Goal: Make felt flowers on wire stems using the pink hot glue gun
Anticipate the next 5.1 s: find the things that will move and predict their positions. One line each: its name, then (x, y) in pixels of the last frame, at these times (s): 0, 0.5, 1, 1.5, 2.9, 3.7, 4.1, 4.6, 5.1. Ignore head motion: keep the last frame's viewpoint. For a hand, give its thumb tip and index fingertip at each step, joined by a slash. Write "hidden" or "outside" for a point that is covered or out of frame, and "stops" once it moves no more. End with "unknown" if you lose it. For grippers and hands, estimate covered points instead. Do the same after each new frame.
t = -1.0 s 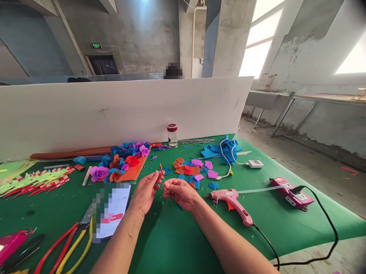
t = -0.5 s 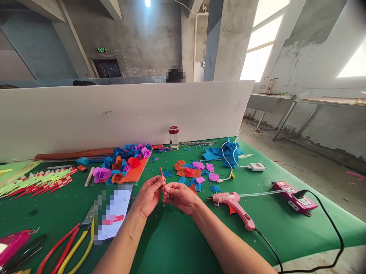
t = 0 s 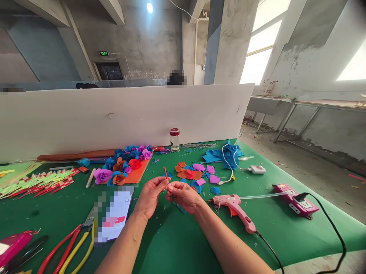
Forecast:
left hand: (168, 180)/(170, 180) (170, 182)/(169, 184) (172, 183)/(172, 185) (170, 180)/(168, 182) (165, 179)/(166, 178) stops
right hand: (170, 187)/(168, 190) (176, 175)/(176, 175) (174, 177)/(174, 177) (180, 175)/(179, 178) (165, 190)/(167, 191) (167, 187)/(168, 187) (166, 188)/(169, 188) stops

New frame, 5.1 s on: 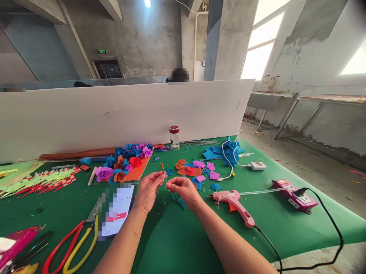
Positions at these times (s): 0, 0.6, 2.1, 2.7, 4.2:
wire stem with orange felt bud: (164, 174) (165, 173) (160, 207) (160, 213) (169, 205)
left hand: (165, 175)/(166, 173) (167, 177)/(167, 176) (163, 214)/(162, 211) (163, 222)/(163, 218) (182, 212)/(181, 215)
right hand: (166, 185)/(167, 186) (166, 185)/(167, 187) (186, 194)/(186, 193) (193, 185)/(191, 188) (190, 229)/(191, 230)

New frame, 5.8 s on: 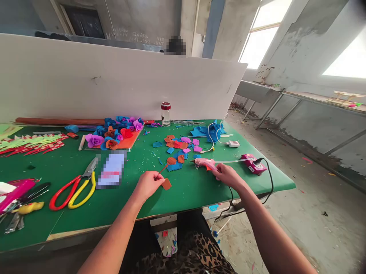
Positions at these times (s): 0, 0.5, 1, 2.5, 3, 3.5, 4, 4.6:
pink hot glue gun: (209, 166) (198, 177) (187, 180) (184, 179) (185, 179) (190, 175) stops
right hand: (214, 172)/(217, 174) (204, 177)/(200, 185) (191, 186)/(191, 191) (188, 186)/(185, 184) (189, 185)/(184, 176) (193, 180)/(195, 185) (191, 183)/(187, 181) (192, 181)/(194, 187)

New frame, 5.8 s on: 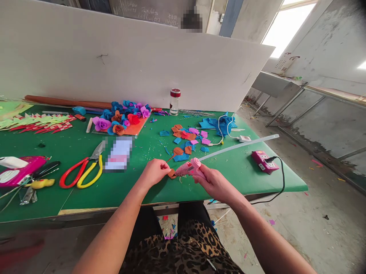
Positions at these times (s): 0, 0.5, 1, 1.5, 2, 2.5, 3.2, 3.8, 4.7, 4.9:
wire stem with orange felt bud: (168, 161) (168, 160) (168, 161) (166, 159) (169, 144) (165, 129) (165, 118) (170, 125) (171, 128) (171, 129)
orange felt petal: (172, 174) (171, 173) (172, 175) (172, 173) (178, 159) (172, 143) (176, 126) stops
pink hot glue gun: (192, 169) (191, 170) (198, 167) (208, 164) (223, 157) (220, 160) stops
left hand: (170, 170)/(169, 174) (170, 170)/(169, 174) (171, 170)/(169, 173) (173, 168)/(169, 170) (177, 154)/(172, 156) (173, 138)/(168, 141) (164, 122)/(166, 123) (171, 129)/(170, 131) (173, 132)/(171, 134) (174, 132)/(171, 135)
right hand: (195, 176)/(193, 176) (194, 177)/(191, 174) (200, 172)/(200, 176) (211, 163)/(210, 171) (223, 160)/(227, 168) (190, 140)/(186, 141) (181, 127)/(178, 133) (181, 127)/(177, 133) unknown

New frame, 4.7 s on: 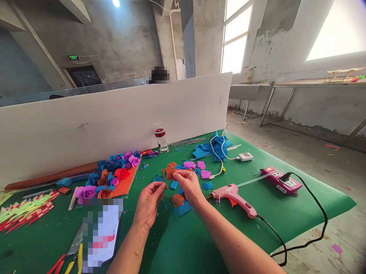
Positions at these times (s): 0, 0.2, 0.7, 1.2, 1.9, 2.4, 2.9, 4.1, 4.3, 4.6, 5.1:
wire stem with orange felt bud: (164, 180) (164, 180) (165, 181) (166, 182) (166, 182) (166, 183) (166, 183) (162, 186) stops
orange felt petal: (170, 173) (170, 173) (168, 174) (169, 175) (169, 175) (169, 176) (169, 176) (164, 179) (163, 180) (163, 180) (160, 180)

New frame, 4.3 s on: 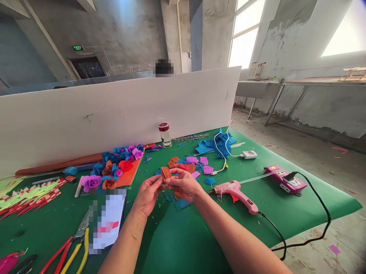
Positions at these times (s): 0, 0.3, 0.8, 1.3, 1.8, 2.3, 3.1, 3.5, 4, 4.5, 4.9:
orange felt petal: (166, 173) (166, 173) (163, 173) (163, 172) (163, 172) (165, 172) (160, 172) (159, 172) (161, 170) (159, 170) (158, 171)
right hand: (167, 180)/(168, 173) (166, 181)/(169, 174) (164, 182)/(166, 177) (162, 180)/(166, 179) (164, 178)/(166, 181) (165, 177)/(168, 180) (161, 182)/(163, 184) (161, 183)/(162, 186) (162, 181)/(164, 184) (161, 183)/(162, 186) (161, 184)/(161, 186)

